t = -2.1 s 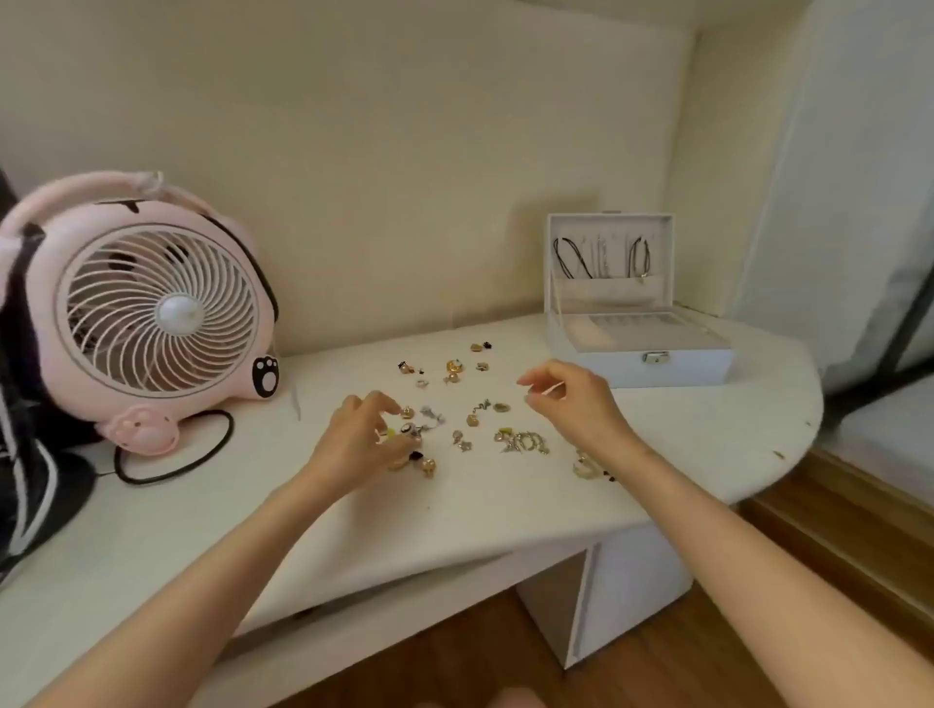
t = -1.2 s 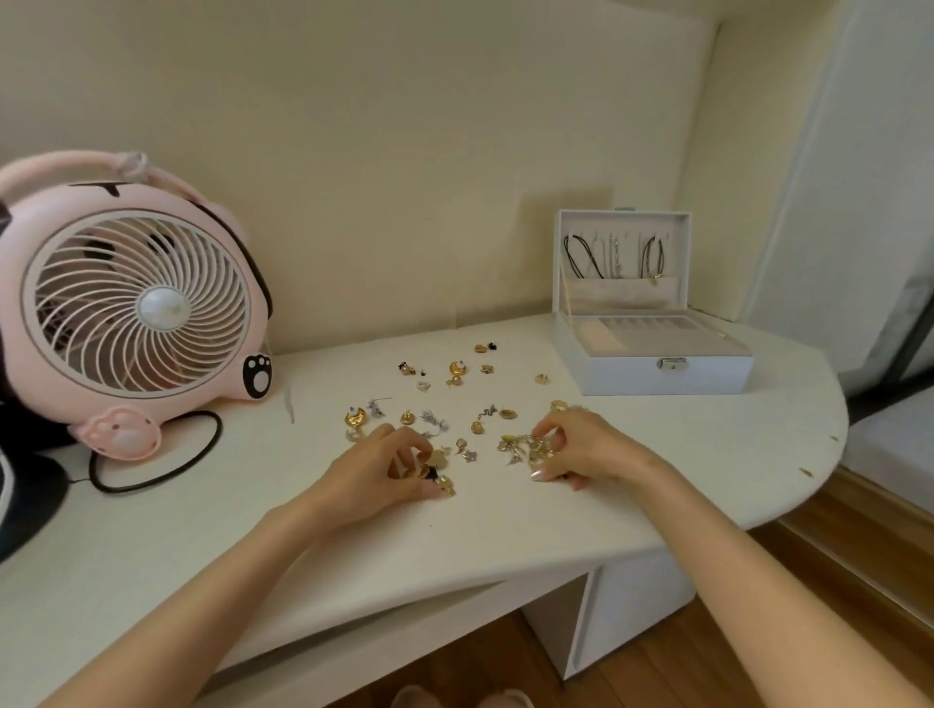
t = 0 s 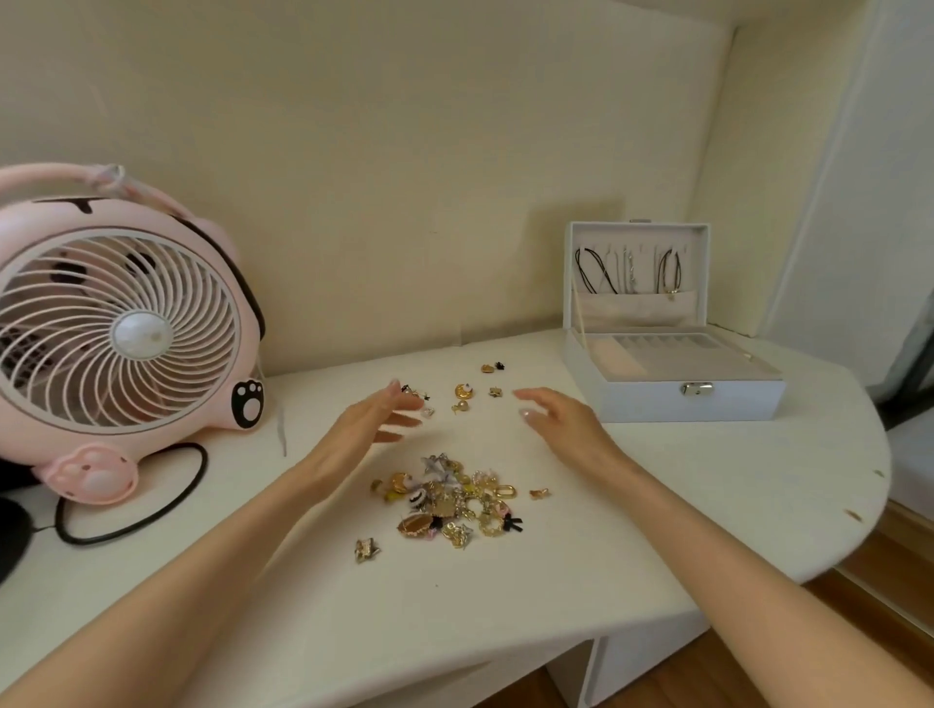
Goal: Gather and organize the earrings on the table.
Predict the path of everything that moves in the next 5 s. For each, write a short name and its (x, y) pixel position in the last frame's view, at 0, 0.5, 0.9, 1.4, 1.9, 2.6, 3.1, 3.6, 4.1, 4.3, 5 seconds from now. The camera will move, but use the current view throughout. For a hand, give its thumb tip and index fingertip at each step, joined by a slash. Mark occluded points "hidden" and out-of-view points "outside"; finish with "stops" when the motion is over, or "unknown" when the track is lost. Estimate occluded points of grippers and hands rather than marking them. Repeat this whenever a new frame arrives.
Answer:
white jewelry box: (654, 336) (654, 336) (654, 336) (654, 336) (654, 336) (654, 336) (655, 335) (584, 348) (478, 355) (459, 356) (456, 346)
bunch of assorted earrings: (448, 499) (448, 499) (448, 499) (448, 499) (454, 495) (446, 540) stops
left hand: (396, 383)/(427, 404) (423, 367)/(428, 371) (437, 376)/(453, 438) (474, 376)/(487, 395) (455, 426)/(478, 444) (431, 417)/(446, 422) (426, 417)/(443, 420) (449, 414)/(458, 402) (417, 428)/(391, 405) (391, 432)/(361, 415) (424, 430)/(413, 423)
right hand: (519, 411)/(510, 390) (517, 371)/(504, 364) (476, 371)/(473, 367) (492, 436)/(466, 432) (504, 461)/(474, 459) (600, 404)/(612, 370) (620, 394)/(613, 377) (531, 415)/(506, 386) (475, 408)/(457, 382) (497, 422)/(503, 391) (468, 460)/(464, 451)

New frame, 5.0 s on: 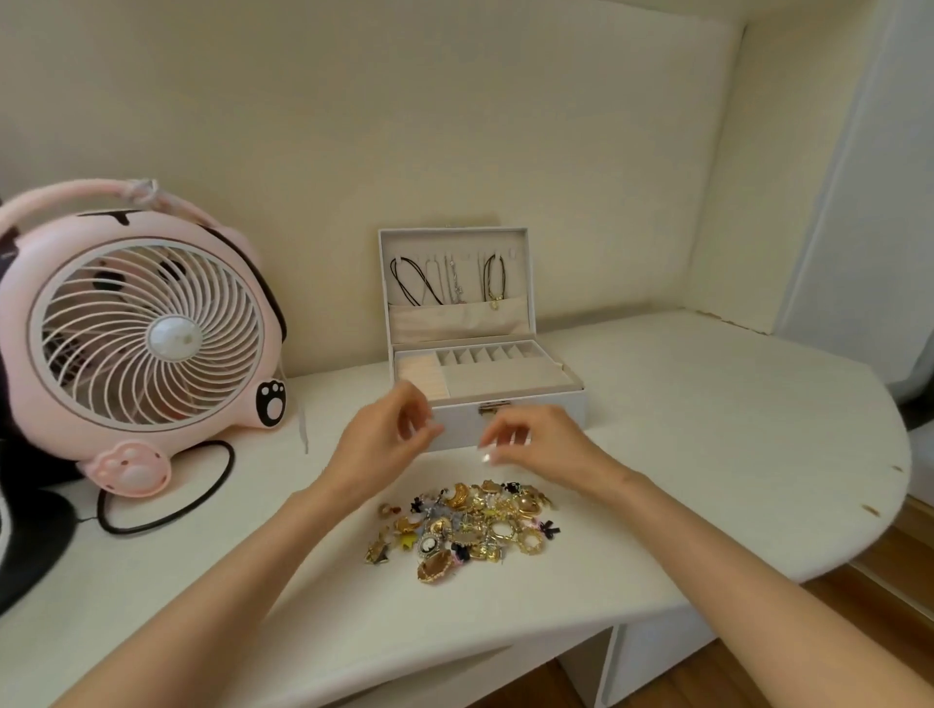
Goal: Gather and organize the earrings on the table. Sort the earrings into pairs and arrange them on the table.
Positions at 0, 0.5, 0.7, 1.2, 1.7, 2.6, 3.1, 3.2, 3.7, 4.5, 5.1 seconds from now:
pink oval earring: (435, 566) (435, 566) (435, 566) (435, 566) (435, 566) (450, 482) (456, 458) (456, 452) (508, 451) (535, 466) (535, 466)
pink oval earring: hidden (467, 538) (467, 538) (467, 538) (461, 539) (537, 460) (473, 486) (502, 458) (545, 467) (562, 459) (555, 461)
left hand: (440, 426)/(429, 419) (456, 496)/(449, 491) (450, 490)/(442, 492) (455, 499)/(451, 484) (447, 539)/(439, 516) (470, 481)/(454, 481) (467, 455)/(462, 459) (466, 454)/(460, 455) (509, 439)/(517, 448) (477, 442)/(480, 447) (444, 453)/(453, 453)
right hand: (483, 455)/(479, 446) (488, 496)/(484, 489) (487, 490)/(481, 487) (507, 462)/(495, 459) (449, 551)/(446, 523) (538, 451)/(536, 461) (473, 476)/(474, 486) (497, 455)/(497, 460) (538, 465)/(555, 469) (562, 454)/(560, 448) (538, 443)/(530, 428)

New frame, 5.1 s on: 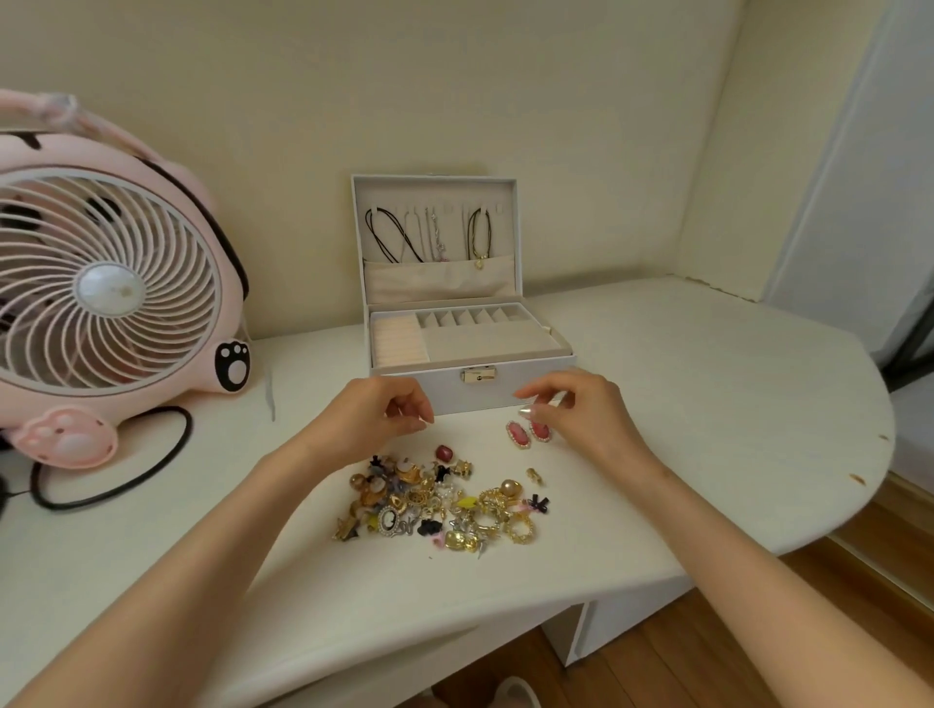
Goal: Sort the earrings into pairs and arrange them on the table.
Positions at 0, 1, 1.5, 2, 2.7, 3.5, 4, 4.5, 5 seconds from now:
round gold earring with pink center: hidden hidden hidden (490, 397) (572, 414) (566, 425) stops
round gold earring with pink center: hidden (364, 497) (382, 466) (552, 398) (613, 406) (598, 418) stops
left hand: (423, 421)/(432, 421) (394, 419)/(398, 414) (387, 414)/(384, 412) (491, 399)/(491, 405) (582, 413)/(572, 410) (545, 411)/(534, 386) (543, 431)/(537, 404) (552, 421)/(541, 397) (544, 427)/(538, 388)
right hand: (523, 411)/(515, 395) (393, 479)/(358, 486) (383, 462)/(373, 462) (549, 404)/(550, 403) (600, 420)/(594, 395) (593, 416)/(598, 411) (556, 419)/(560, 402) (556, 427)/(557, 414) (547, 426)/(555, 407)

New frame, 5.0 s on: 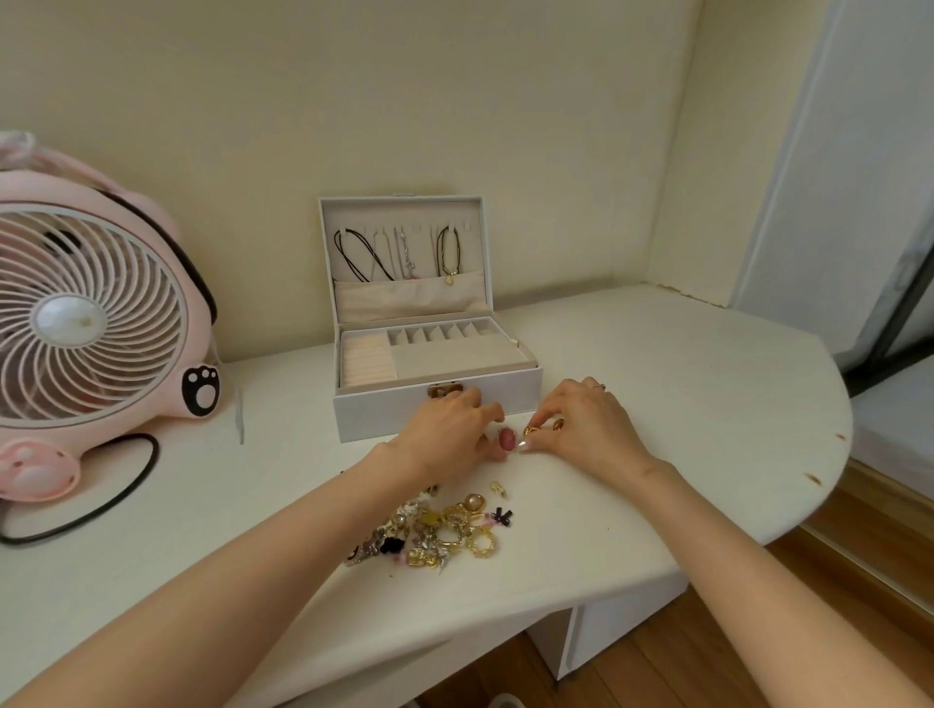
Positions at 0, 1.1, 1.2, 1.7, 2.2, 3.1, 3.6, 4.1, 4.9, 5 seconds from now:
black and white cameo earring: hidden hidden hidden hidden hidden hidden hidden hidden (366, 451) (392, 446)
black and white cameo earring: (352, 547) (352, 547) (352, 547) (352, 547) (352, 547) (352, 547) (352, 547) (350, 547) (407, 507) (449, 479)
left hand: (511, 439)/(506, 401) (438, 426)/(442, 403) (417, 426)/(427, 413) (354, 445)/(354, 447) (344, 483)/(339, 480) (312, 464)/(310, 464) (369, 496)/(367, 485) (373, 489)/(368, 492) (378, 462)/(377, 444) (401, 451)/(402, 431)
right hand: (514, 439)/(523, 419) (544, 434)/(536, 394) (520, 434)/(514, 397) (420, 466)/(410, 447) (382, 466)/(359, 471) (361, 456)/(362, 458) (382, 458)/(378, 451) (344, 554)/(338, 531) (401, 515)/(405, 506) (446, 486)/(447, 476)

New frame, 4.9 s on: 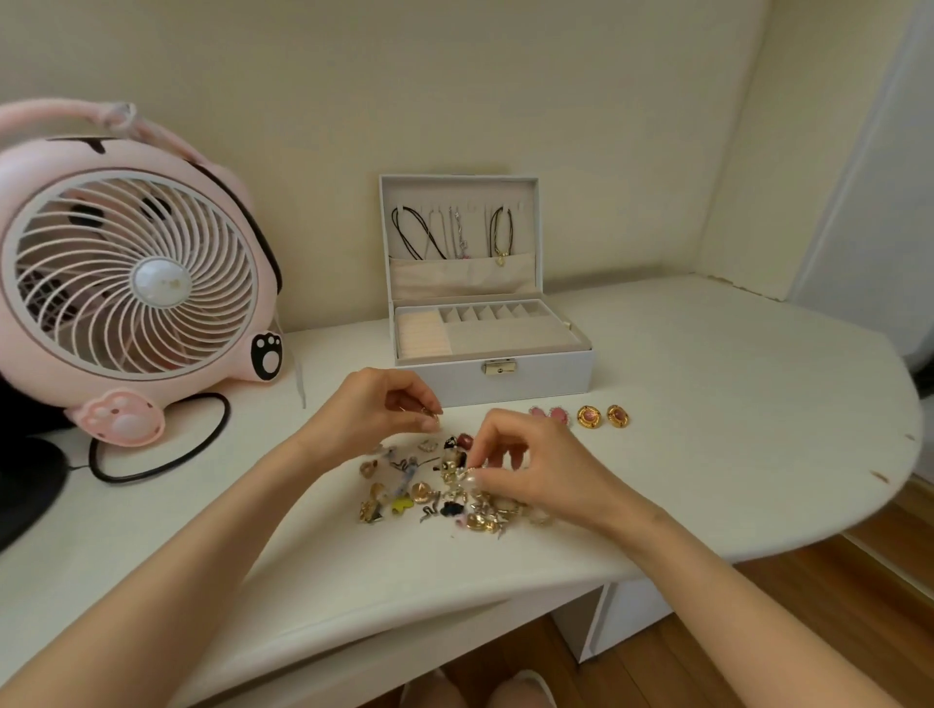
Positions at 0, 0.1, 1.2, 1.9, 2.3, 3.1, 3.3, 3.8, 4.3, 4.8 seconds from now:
black and white cameo earring: (432, 418) (457, 414) (638, 413) (643, 412) stops
black and white cameo earring: (471, 473) (511, 450) (655, 410) stops
small gold hoop earring: hidden hidden hidden hidden hidden hidden hidden (533, 479) (571, 437) (678, 416)
small gold hoop earring: (539, 513) (539, 513) (539, 513) (539, 513) (539, 513) (530, 514) (534, 507) (572, 468) (616, 455) (722, 427)
left hand: (438, 431)/(438, 414) (463, 421)/(463, 402) (644, 406)/(641, 398) (567, 390)/(567, 388) (437, 390)/(444, 388) (421, 396)/(428, 386) (439, 398)/(442, 393) (532, 474)/(522, 465) (569, 423)/(565, 424) (673, 398)/(675, 397)
right hand: (465, 480)/(470, 471) (509, 456)/(510, 446) (658, 410)/(649, 402) (633, 396)/(629, 397) (538, 475)/(524, 469) (521, 519)/(519, 496) (521, 529)/(526, 494) (565, 481)/(559, 457) (615, 470)/(596, 448) (715, 433)/(704, 417)

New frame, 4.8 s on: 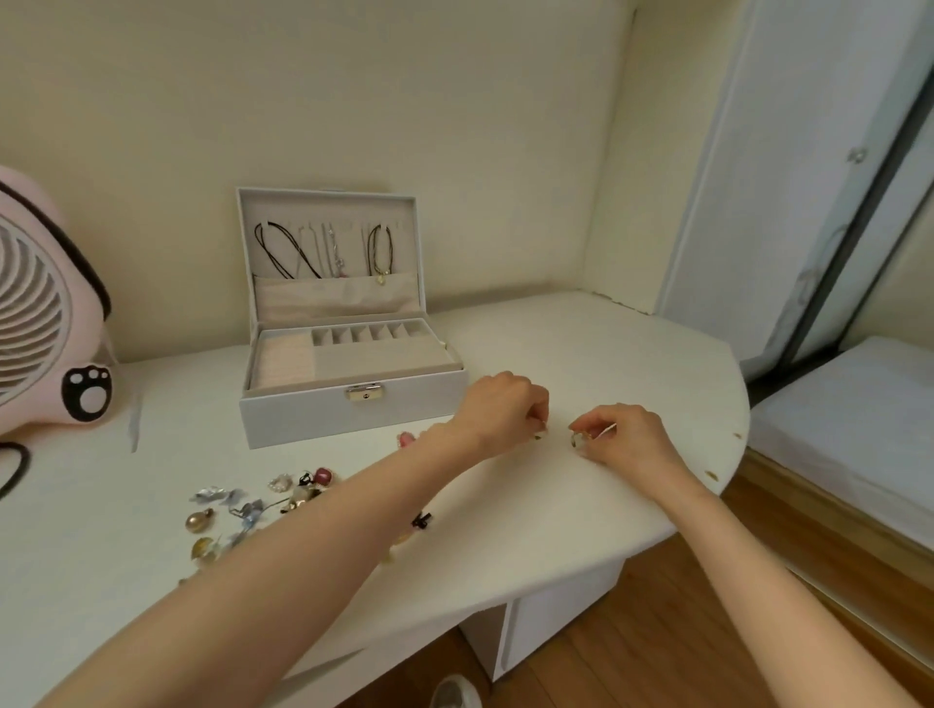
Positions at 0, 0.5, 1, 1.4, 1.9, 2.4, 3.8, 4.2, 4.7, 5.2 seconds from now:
bunch of assorted earrings: (270, 511) (270, 511) (270, 511) (270, 511) (270, 511) (270, 511) (322, 569) (301, 548) stops
small gold hoop earring: (539, 432) (553, 418) stops
small gold hoop earring: (579, 439) (577, 414) (573, 424) stops
tangled beaded gold hoop earrings: hidden hidden hidden hidden (360, 535) (352, 533) (453, 478) (438, 484) (429, 470) (438, 464)
left hand: (538, 414)/(542, 412) (553, 403)/(557, 400) (535, 390)/(547, 391) (486, 400)/(498, 399) (385, 475)/(387, 471) (350, 533)/(363, 505) (400, 542)/(422, 525) (402, 481)/(382, 486) (425, 461)/(420, 458) (430, 450)/(421, 457)
right hand: (577, 445)/(568, 430) (575, 417)/(567, 404) (600, 421)/(565, 404) (555, 416)/(539, 403) (433, 511)/(414, 497) (361, 522)/(354, 518) (459, 477)/(469, 473) (439, 479)/(437, 464) (434, 473)/(426, 451) (452, 465)/(453, 461)

